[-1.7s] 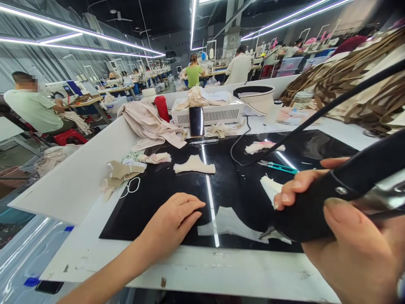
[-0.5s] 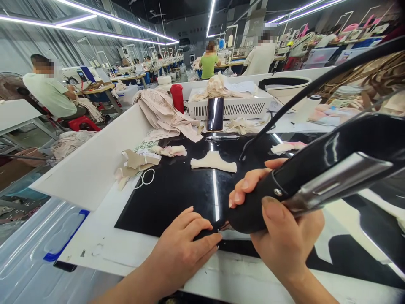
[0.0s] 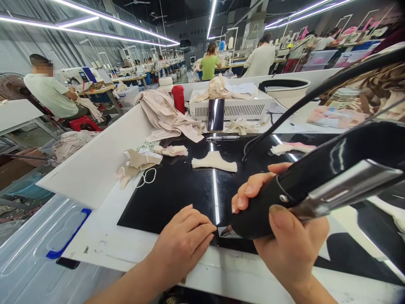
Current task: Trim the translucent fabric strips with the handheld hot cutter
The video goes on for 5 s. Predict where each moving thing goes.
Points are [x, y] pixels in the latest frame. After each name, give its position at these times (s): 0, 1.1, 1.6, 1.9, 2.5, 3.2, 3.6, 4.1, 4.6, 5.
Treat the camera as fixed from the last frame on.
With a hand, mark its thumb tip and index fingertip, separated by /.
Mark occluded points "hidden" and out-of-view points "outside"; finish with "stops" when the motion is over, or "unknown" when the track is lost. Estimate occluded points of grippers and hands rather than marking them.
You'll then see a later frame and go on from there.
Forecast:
black handheld hot cutter: [323, 179] [361, 174] [341, 168] [340, 168] [343, 182] [361, 195] [398, 184] [403, 168] [379, 159] [373, 157]
translucent fabric strip: [233, 235] [251, 232] [252, 231] [252, 232] [250, 232] [251, 225] [240, 209] [240, 210] [241, 218] [242, 219]
left hand: [211, 231]/[218, 231] [235, 247]/[256, 219] [241, 253]/[254, 217] [240, 255]/[254, 217] [241, 258]/[254, 217] [240, 253]/[246, 230] [218, 210]/[217, 213] [224, 201]/[228, 205] [256, 258]/[251, 212] [253, 256]/[251, 213]
right hand: [264, 198]/[270, 173] [320, 182]/[324, 156] [308, 177]/[314, 154] [300, 177]/[309, 156] [305, 191]/[309, 168] [336, 203]/[327, 168] [367, 188]/[362, 160] [343, 183]/[340, 158] [306, 170]/[322, 153] [302, 169]/[320, 153]

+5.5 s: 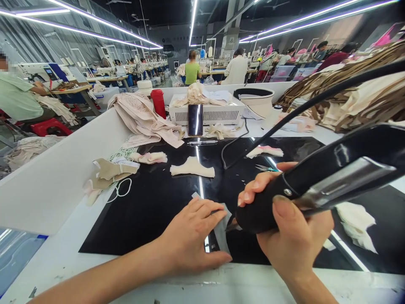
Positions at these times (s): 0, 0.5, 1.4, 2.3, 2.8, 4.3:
black handheld hot cutter: [320, 180] [333, 206] [358, 179] [329, 187] [332, 198] [376, 193]
translucent fabric strip: [221, 225] [222, 225] [227, 221] [227, 228] [228, 226] [230, 233]
left hand: [232, 262]/[230, 216] [230, 262]/[229, 216] [222, 244]/[226, 238] [221, 243]/[229, 238] [223, 260]/[234, 239] [227, 270]/[237, 235]
right hand: [268, 192]/[278, 171] [298, 219]/[291, 185] [304, 183]/[322, 164] [275, 195]/[284, 173] [288, 208]/[291, 178] [297, 201]/[302, 177]

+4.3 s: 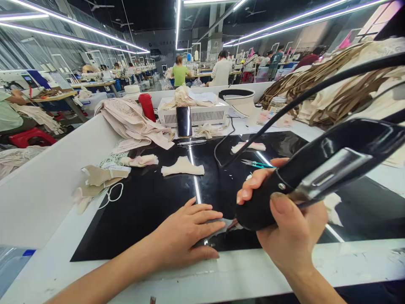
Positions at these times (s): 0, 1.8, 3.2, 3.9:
black handheld hot cutter: [313, 171] [308, 133] stops
translucent fabric strip: [221, 225] [211, 219] [186, 167] [181, 165]
left hand: [221, 261]/[228, 227] [202, 215]/[203, 216] [184, 169]/[181, 161] [199, 184]/[200, 188]
right hand: [267, 186]/[274, 166] [256, 202]/[254, 185] [190, 167]/[192, 162] [261, 213]/[256, 216]

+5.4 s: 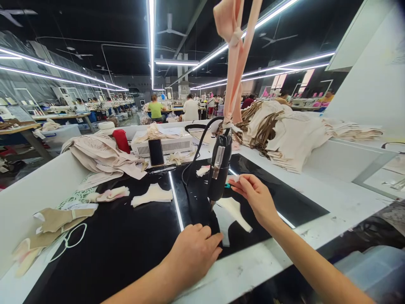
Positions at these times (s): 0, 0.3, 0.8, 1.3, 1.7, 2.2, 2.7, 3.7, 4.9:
translucent fabric strip: [235, 181] [244, 201] [208, 255] [177, 253] [168, 248] stops
translucent fabric strip: hidden hidden hidden hidden hidden hidden [249, 195] [247, 194] [296, 202]
left hand: [220, 250]/[222, 239] [217, 245]/[223, 238] [212, 237]/[205, 242] [179, 235]/[173, 237] [169, 231]/[167, 234] [167, 217]/[164, 222] [165, 221]/[163, 221] [166, 221]/[166, 225] [166, 221]/[166, 225]
right hand: [239, 174]/[236, 181] [262, 183]/[249, 195] [219, 228]/[212, 239] [201, 244]/[199, 252] [197, 245]/[194, 255] [222, 235]/[216, 240] [247, 198]/[249, 193] [244, 196]/[246, 192] [298, 184]/[294, 183]

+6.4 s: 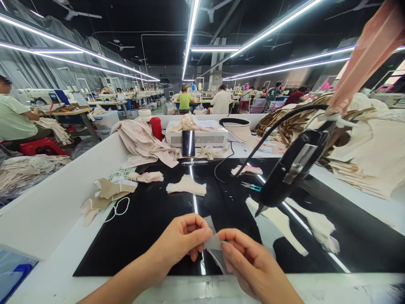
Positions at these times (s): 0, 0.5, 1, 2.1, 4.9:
translucent fabric strip: [213, 240] [210, 233] [208, 232] [215, 226] [217, 246]
left hand: [220, 230]/[205, 239] [213, 221]/[199, 232] [209, 216]/[195, 228] [205, 218]/[196, 221] [225, 239]/[214, 250]

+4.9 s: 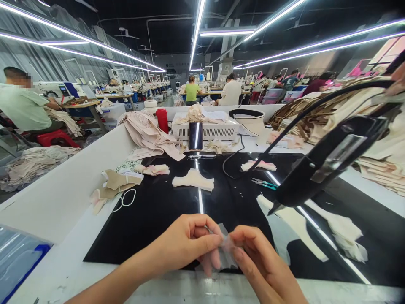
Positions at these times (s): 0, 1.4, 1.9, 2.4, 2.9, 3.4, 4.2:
translucent fabric strip: [224, 243] [209, 234] [210, 235] [212, 234] [213, 234] [215, 234] [222, 240]
left hand: [235, 238]/[221, 246] [200, 234]/[197, 241] [200, 235]/[197, 241] [201, 235]/[206, 245] [202, 251]/[211, 246] [204, 245]/[213, 242] [208, 251]/[214, 242]
right hand: [234, 242]/[226, 244] [219, 231]/[215, 235] [221, 232]/[216, 238] [219, 231]/[217, 242] [219, 232]/[216, 240] [221, 233]/[218, 237] [240, 234]/[231, 227]

